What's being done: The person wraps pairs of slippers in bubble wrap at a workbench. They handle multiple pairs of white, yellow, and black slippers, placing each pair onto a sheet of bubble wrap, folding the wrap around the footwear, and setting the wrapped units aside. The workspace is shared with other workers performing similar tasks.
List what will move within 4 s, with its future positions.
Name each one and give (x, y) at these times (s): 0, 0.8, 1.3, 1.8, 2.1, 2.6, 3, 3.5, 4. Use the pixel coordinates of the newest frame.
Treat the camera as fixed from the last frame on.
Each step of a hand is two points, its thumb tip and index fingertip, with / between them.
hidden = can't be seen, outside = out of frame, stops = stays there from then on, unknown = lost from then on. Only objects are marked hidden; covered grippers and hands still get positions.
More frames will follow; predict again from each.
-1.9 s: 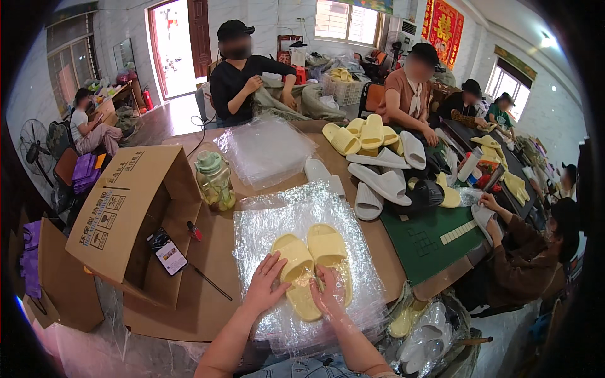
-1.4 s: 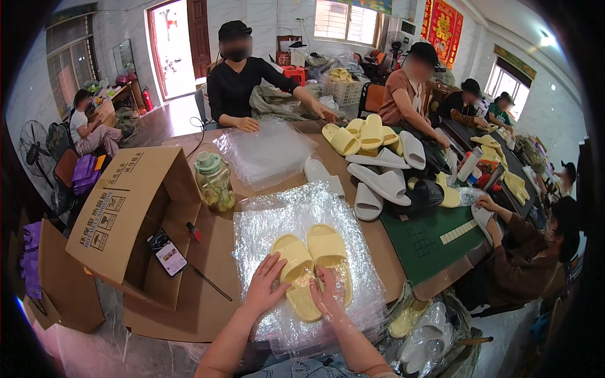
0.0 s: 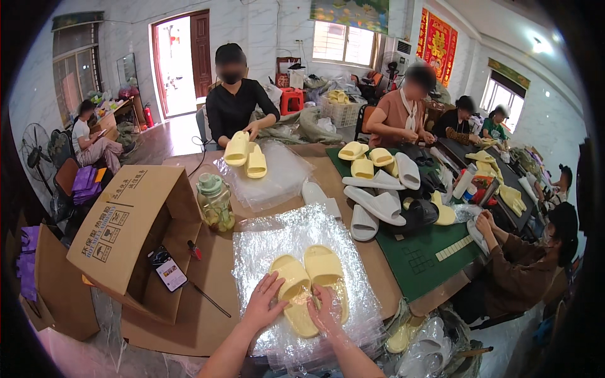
pair of yellow slippers: (310, 286) (310, 286) (311, 287) (309, 286) (311, 288) (309, 288) (322, 298) (434, 351) (433, 344)
clear plastic bag: (307, 286) (307, 285) (308, 285) (306, 284) (307, 286) (306, 286) (321, 298) (429, 356) (428, 349)
right hand: (309, 300)/(315, 286) (308, 299)/(315, 286) (309, 299)/(315, 286) (319, 319)/(320, 309) (352, 370)/(344, 366) (305, 292)/(318, 288) (323, 300)/(330, 302) (435, 348)/(438, 353) (429, 345)/(435, 353)

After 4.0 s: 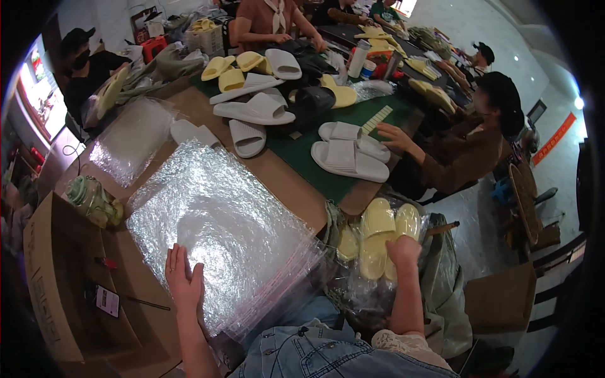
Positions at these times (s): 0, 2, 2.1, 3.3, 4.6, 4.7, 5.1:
clear plastic bag: (388, 244) (395, 232) stops
pair of white slippers: (351, 151) (264, 226) (266, 224) (221, 241) (215, 234) (215, 233) (213, 239)
clear plastic bag: (222, 234) (207, 241) (207, 239) (213, 239) (215, 228) stops
left hand: (198, 266)/(182, 248) (240, 280)/(221, 260) (238, 278)/(222, 260) (258, 304)/(267, 286) unknown
right hand: (387, 239)/(398, 245) (268, 222)/(271, 214) (272, 219)/(272, 212) (235, 248)/(239, 240) (217, 239)/(230, 230) (217, 239)/(230, 230) (226, 250)/(229, 232)

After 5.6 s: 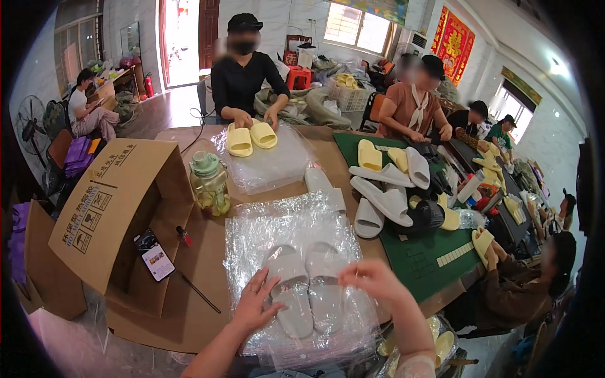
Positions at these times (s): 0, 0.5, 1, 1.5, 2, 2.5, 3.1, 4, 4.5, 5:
clear plastic bag: (301, 278) (297, 278) (299, 283) (297, 284) (295, 295) (302, 278) stops
stack of clear plastic bags: (298, 274) (296, 281) (297, 286) (294, 285) (290, 293) (300, 277) stops
white ribbed slipper: (383, 201) (383, 201) (383, 201) (383, 201) (383, 201) (383, 203) (381, 227) stops
small green and white packet: hidden hidden hidden hidden hidden hidden (382, 196) (379, 192) (272, 280) (266, 280)
left hand: (282, 306)/(278, 279) (283, 313)/(279, 288) (281, 314)/(278, 292) (276, 315)/(271, 290) (270, 313)/(266, 290) (270, 309)/(267, 287) (271, 309)/(268, 287) (279, 305)/(274, 282) (272, 292)/(266, 273) (262, 281)/(264, 275)
right hand: (346, 281)/(341, 280) (328, 198)/(330, 193) (328, 265)/(321, 259) (335, 239)/(346, 224) (324, 283)/(318, 271) (384, 219)/(386, 204) (382, 199)/(383, 200) (382, 196)/(383, 195) (286, 282)/(291, 280) (276, 283)/(278, 280)

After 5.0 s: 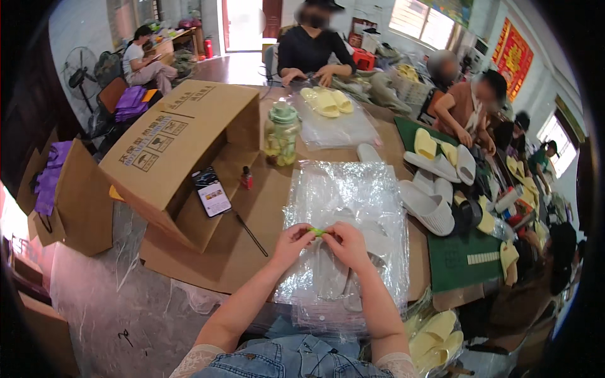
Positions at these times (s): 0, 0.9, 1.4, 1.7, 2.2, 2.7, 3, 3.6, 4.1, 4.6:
small green and white packet: (316, 232) (315, 236) (315, 236) (313, 262) (300, 270) (287, 277) (279, 281) (283, 273) (316, 362) hidden
left hand: (312, 233)/(314, 229) (311, 237)/(312, 234) (310, 236)/(311, 227) (312, 254)/(313, 246) (288, 273)/(290, 269) (275, 277)/(275, 274) (277, 272)/(280, 275) (275, 254)/(281, 258) (295, 354)/(293, 358) outside
right hand: (326, 236)/(328, 234) (321, 239)/(325, 236) (324, 240)/(323, 233) (322, 260)/(321, 256) (304, 276)/(307, 272) (286, 284)/(283, 276) (284, 288)/(284, 286) (288, 288)/(296, 291) (322, 308)/(333, 321) (359, 278)/(362, 282)

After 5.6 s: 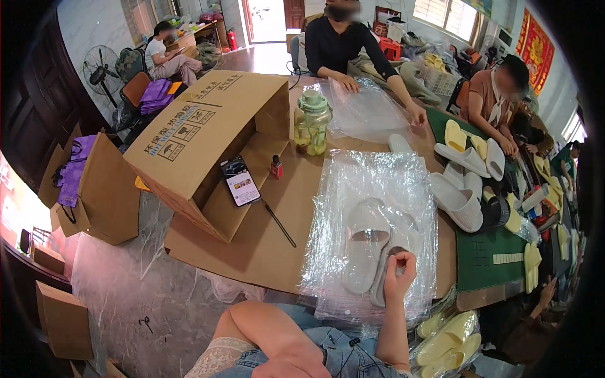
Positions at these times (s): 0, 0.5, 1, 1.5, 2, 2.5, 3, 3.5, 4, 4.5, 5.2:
pair of white slippers: (382, 248) (382, 248) (382, 248) (382, 248) (382, 248) (382, 248) (382, 248) (381, 243) (389, 255) (472, 345) (462, 350)
clear plastic bag: (372, 234) (372, 234) (372, 234) (372, 234) (372, 234) (372, 234) (372, 234) (376, 232) (382, 247) (462, 349) (452, 355)
left hand: outside outside outside (277, 301)/(279, 298) (228, 279)/(226, 272) (233, 283)/(228, 271) (299, 283)/(304, 277) (359, 237)/(361, 216) (358, 237)/(357, 214) (350, 245)/(351, 222) (377, 345)/(382, 342)
right hand: (392, 258)/(397, 259) (392, 258)/(396, 260) (392, 259)/(397, 260) (391, 259)/(395, 260) (393, 257)/(396, 259) (390, 258)/(394, 259) (405, 267)/(408, 266) (371, 242)/(385, 248) (386, 255)/(390, 260) (468, 342)/(470, 347) (446, 358)/(448, 362)

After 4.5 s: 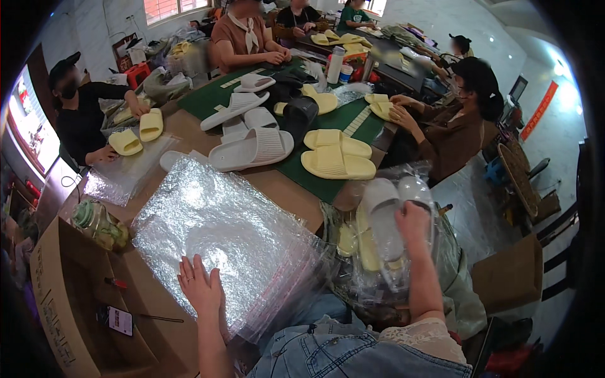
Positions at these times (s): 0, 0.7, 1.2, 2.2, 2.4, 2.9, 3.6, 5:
pair of white slippers: (397, 217) (395, 229) (388, 250) (387, 232) stops
clear plastic bag: (394, 227) (395, 238) (385, 254) (386, 234) stops
gray-green woven sack: (430, 279) (429, 264) (418, 249) (412, 264) (402, 251) (399, 234) (394, 255) (398, 256)
left hand: (215, 272)/(196, 256) (335, 293)/(336, 286) (340, 308)/(344, 302) (356, 311)/(352, 291) (338, 292)/(322, 260) (335, 285)/(343, 276) (309, 278)/(303, 263) (334, 296)/(340, 288)
right hand: (395, 214)/(402, 214) (396, 238)/(402, 237) (373, 269)/(372, 264) (342, 240)/(341, 237) (348, 196)/(348, 196) (412, 181)/(407, 176) (419, 231)/(425, 241) (444, 238)/(445, 236)

